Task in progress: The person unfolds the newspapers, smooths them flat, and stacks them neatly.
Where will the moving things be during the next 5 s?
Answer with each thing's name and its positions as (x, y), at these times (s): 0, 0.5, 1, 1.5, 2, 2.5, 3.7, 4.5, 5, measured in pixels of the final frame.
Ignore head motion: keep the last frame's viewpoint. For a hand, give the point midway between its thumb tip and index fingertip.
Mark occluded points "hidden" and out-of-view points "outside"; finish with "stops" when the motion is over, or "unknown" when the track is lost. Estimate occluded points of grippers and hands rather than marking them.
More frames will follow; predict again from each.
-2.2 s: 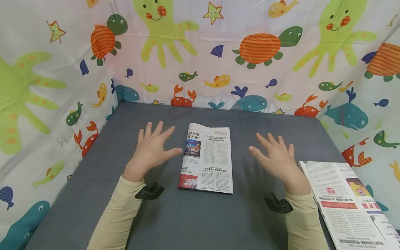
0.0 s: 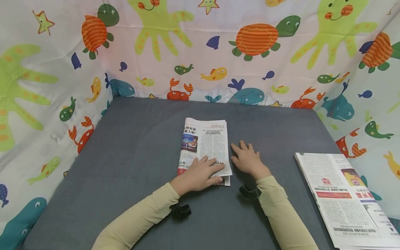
newspaper with cityscape photos: (204, 151) (203, 149) (200, 150) (185, 148) (179, 149) (179, 149) (176, 148) (185, 148) (198, 144)
left hand: (225, 171) (223, 158) (186, 143) (149, 151) (145, 167) (146, 167) unknown

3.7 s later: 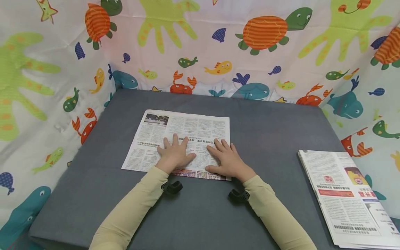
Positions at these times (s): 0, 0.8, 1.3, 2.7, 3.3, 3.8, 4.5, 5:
newspaper with cityscape photos: (179, 142) (188, 143) (201, 140) stops
right hand: (208, 156) (197, 174) (186, 180) (228, 147) (247, 144) (247, 145) unknown

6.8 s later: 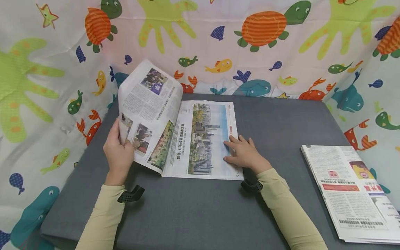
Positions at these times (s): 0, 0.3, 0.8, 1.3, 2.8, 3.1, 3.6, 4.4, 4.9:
newspaper with cityscape photos: (176, 134) (176, 135) (175, 136) (175, 136) (174, 137) (178, 142) (192, 148) (197, 146) (198, 146)
left hand: (126, 127) (119, 138) (119, 146) (114, 147) (188, 134) (188, 132) (210, 138) unknown
right hand: (225, 149) (230, 150) (232, 151) (232, 151) (213, 141) (213, 158) (207, 192) (203, 194) (242, 156)

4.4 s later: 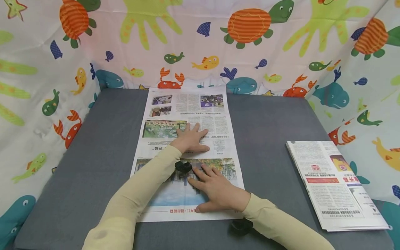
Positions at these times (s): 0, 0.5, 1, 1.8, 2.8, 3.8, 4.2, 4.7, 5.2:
newspaper with cityscape photos: (186, 146) (187, 146) (186, 145) (187, 144) (183, 147) (143, 144) (171, 147) (184, 147) (182, 148)
right hand: (193, 193) (231, 154) (243, 142) (243, 142) (243, 142) (206, 147) (232, 149) (243, 150) (232, 144)

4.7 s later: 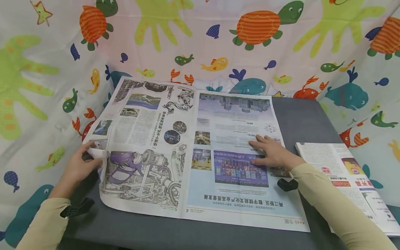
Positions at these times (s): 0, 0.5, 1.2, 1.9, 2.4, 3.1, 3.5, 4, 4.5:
right hand: (251, 151) (240, 145) (205, 144) (258, 145) (250, 144) (229, 150) (229, 150) (230, 148) (238, 146)

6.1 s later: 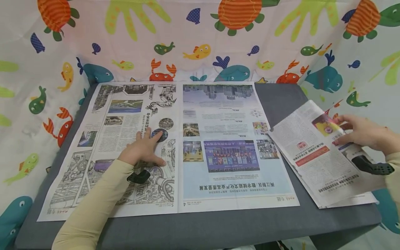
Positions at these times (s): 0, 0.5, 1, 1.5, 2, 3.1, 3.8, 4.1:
newspaper with red banner and yellow picture: hidden (243, 108) (200, 130) (199, 130) (199, 129) (200, 130) (212, 129) (223, 129)

